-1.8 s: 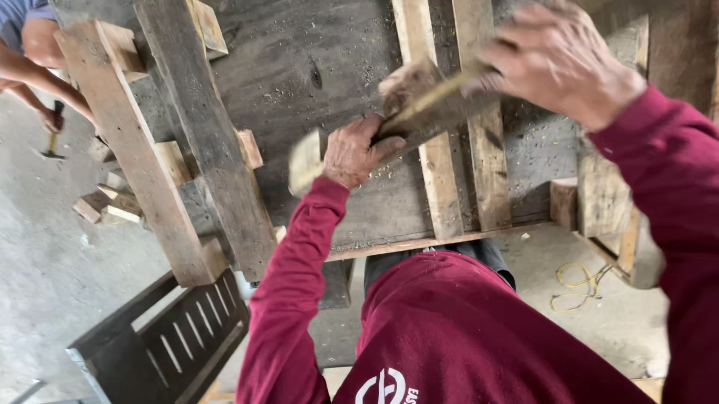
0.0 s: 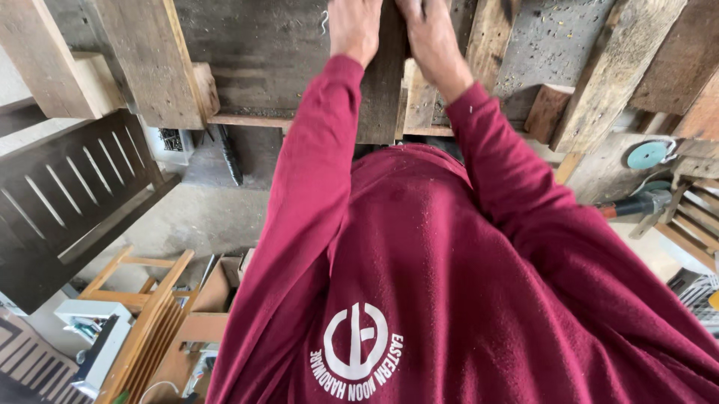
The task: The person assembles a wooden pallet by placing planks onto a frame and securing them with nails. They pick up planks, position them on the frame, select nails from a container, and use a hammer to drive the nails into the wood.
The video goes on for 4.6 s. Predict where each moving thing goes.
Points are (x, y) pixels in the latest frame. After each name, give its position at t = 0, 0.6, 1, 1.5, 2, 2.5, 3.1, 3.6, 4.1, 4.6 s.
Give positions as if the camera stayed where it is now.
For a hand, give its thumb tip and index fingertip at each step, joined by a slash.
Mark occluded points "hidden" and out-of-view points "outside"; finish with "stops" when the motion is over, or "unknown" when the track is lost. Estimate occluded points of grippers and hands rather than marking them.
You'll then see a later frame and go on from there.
gray yellow-edged plank with blocks: (385, 73) (266, 52) stops
dark gray plank with blocks: (152, 62) (152, 62) (173, 62) (144, 32) (162, 99) (181, 99) (162, 60) (190, 31) (178, 38) outside
reddish plank with blocks: (39, 56) (39, 56) (39, 56) (39, 56) (39, 56) (39, 56) (39, 56) (39, 56) outside outside
right hand: (404, 16)/outside (401, 48)/outside (200, 14)/(229, 12) (188, 33)/(220, 46) (167, 151)/(181, 123) (174, 162)/(194, 148) (144, 127)/(169, 130) (153, 119)/(180, 121) (140, 128)/(165, 114) (161, 119)/(161, 101)

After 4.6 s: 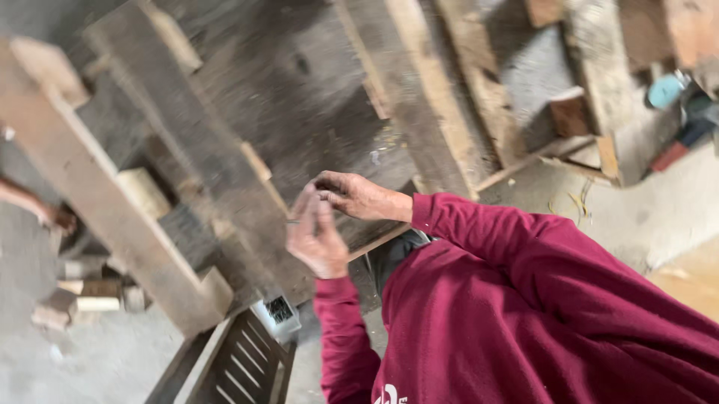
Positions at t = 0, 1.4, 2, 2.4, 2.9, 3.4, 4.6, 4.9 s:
left hand: (314, 205)/(306, 192) outside outside outside outside outside outside outside
right hand: (321, 196)/(312, 186) outside outside outside outside outside outside outside

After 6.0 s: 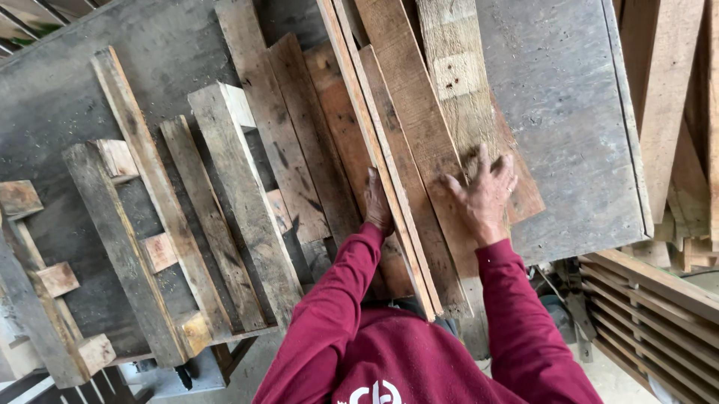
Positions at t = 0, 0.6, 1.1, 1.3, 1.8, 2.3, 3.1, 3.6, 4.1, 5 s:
yellowish plank with pale patch: (458, 84) (512, 114) (497, 126) (497, 126) (497, 126) (497, 126) (497, 126) hidden hidden hidden
smooth pale plank: (371, 157) (380, 162) (334, 150) (334, 148) (363, 157) (350, 116) (172, 208) (130, 158) (116, 136) hidden
light plank with jagged end: (384, 151) (402, 159) (389, 147) (407, 135) (385, 133) (285, 169) (258, 209) (263, 214) (271, 214) (272, 182)
left hand: (368, 171)/(394, 178) (369, 164)/(379, 163) (341, 182)/(382, 168) (356, 182)/(378, 174) (298, 219)/(319, 200) (239, 237)/(252, 222) (205, 212)/(177, 216) (202, 214)/(172, 214) (200, 218)/(181, 211) (285, 204)/(270, 181)
right hand: (449, 180)/(490, 144) (543, 154)/(557, 142) (367, 252)/(392, 205) (378, 248)/(399, 208) (404, 224)/(382, 216) (383, 206)/(391, 185) (235, 180)/(232, 165) (180, 122)/(180, 103) (201, 132)/(171, 111) (363, 214)/(368, 194)

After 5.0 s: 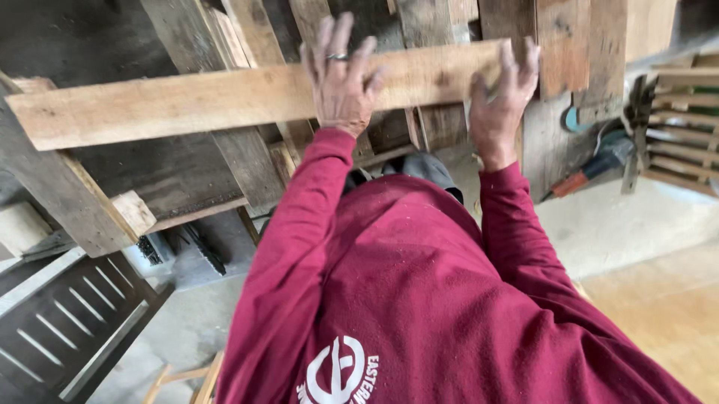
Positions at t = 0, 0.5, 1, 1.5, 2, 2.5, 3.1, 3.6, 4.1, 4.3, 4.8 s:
light plank with jagged end: (270, 95) (284, 93) (296, 134) (291, 133) (293, 139) (292, 139) (267, 142) (279, 121) (272, 117) (274, 118) (271, 131)
left hand: (384, 70)/(369, 35) (466, 109)/(469, 36) (425, 140)/(429, 76) (453, 141)/(458, 79) (449, 135)/(456, 85) (450, 138)/(457, 87) (294, 162)/(277, 158) (112, 205)/(124, 200) (107, 193)/(100, 202) (112, 195)/(101, 199) (161, 176)/(122, 198)
right hand: (478, 78)/(500, 44) (514, 73)/(523, 54) (509, 108)/(516, 84) (500, 122)/(494, 109) (493, 116)/(488, 109) (493, 118)/(489, 110) (372, 158)/(366, 145) (271, 172)/(244, 134) (272, 163)/(249, 129) (275, 164)/(252, 131) (283, 165)/(255, 127)

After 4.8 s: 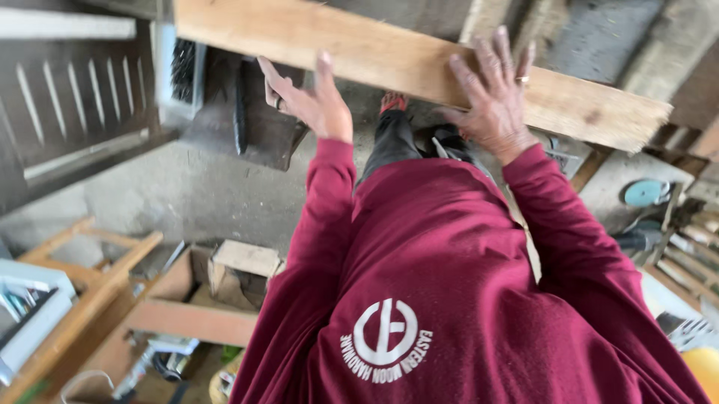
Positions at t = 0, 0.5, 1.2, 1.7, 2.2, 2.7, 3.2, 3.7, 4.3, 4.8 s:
light plank with jagged end: (410, 65) (529, 70) (547, 77) (549, 77) (285, 217) stops
left hand: (327, 61)/(271, 62) (568, 140)/(620, 83) (571, 122)/(624, 60) (603, 140)/(635, 94) (460, 205)/(456, 195) (307, 215)/(299, 207) (279, 194)/(273, 189) (224, 189)/(225, 180) (220, 184)/(222, 176) (203, 180)/(213, 168)
right hand: (443, 111)/(454, 61) (577, 144)/(600, 133) (583, 122)/(635, 59) (582, 138)/(594, 120) (468, 201)/(465, 198) (308, 192)/(310, 189) (265, 162)/(284, 169) (227, 161)/(200, 147) (233, 155)/(225, 147) (204, 166)/(204, 166)

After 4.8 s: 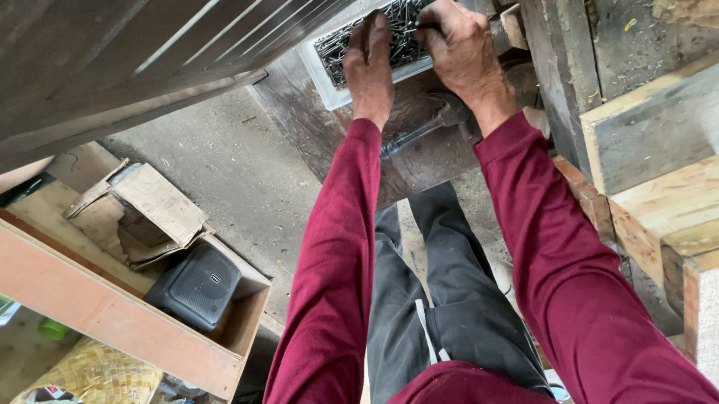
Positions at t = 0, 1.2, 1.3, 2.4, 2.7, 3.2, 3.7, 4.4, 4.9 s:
handful of nails: hidden (385, 80) (386, 71) (396, 72) (405, 82) (400, 78) (408, 70) (389, 79) (383, 77)
left hand: (376, 26)/(379, 17) (362, 38)/(382, 38) (360, 34)/(379, 36) (379, 38)/(403, 21) (391, 46)/(417, 45) (376, 42)/(398, 56) (384, 33)/(408, 40) (358, 48)/(384, 46) (356, 49)/(372, 54)
right hand: (420, 26)/(420, 26) (437, 22)/(436, 24) (437, 28)/(436, 33) (490, 16)/(480, 12) (448, 30)/(465, 11) (439, 20)/(445, 18) (445, 60)/(442, 56) (442, 39)/(444, 33) (444, 59)/(442, 56)

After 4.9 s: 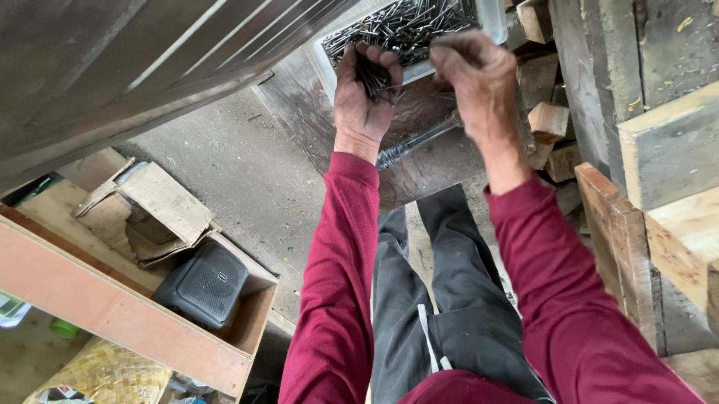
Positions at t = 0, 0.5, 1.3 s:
handful of nails: (374, 76) (391, 108) (385, 108)
left hand: (344, 48)/(360, 53) (329, 75)/(358, 93) (358, 75)/(384, 87)
right hand: (435, 58)/(433, 54) (398, 123)/(399, 106) (399, 126)/(408, 121)

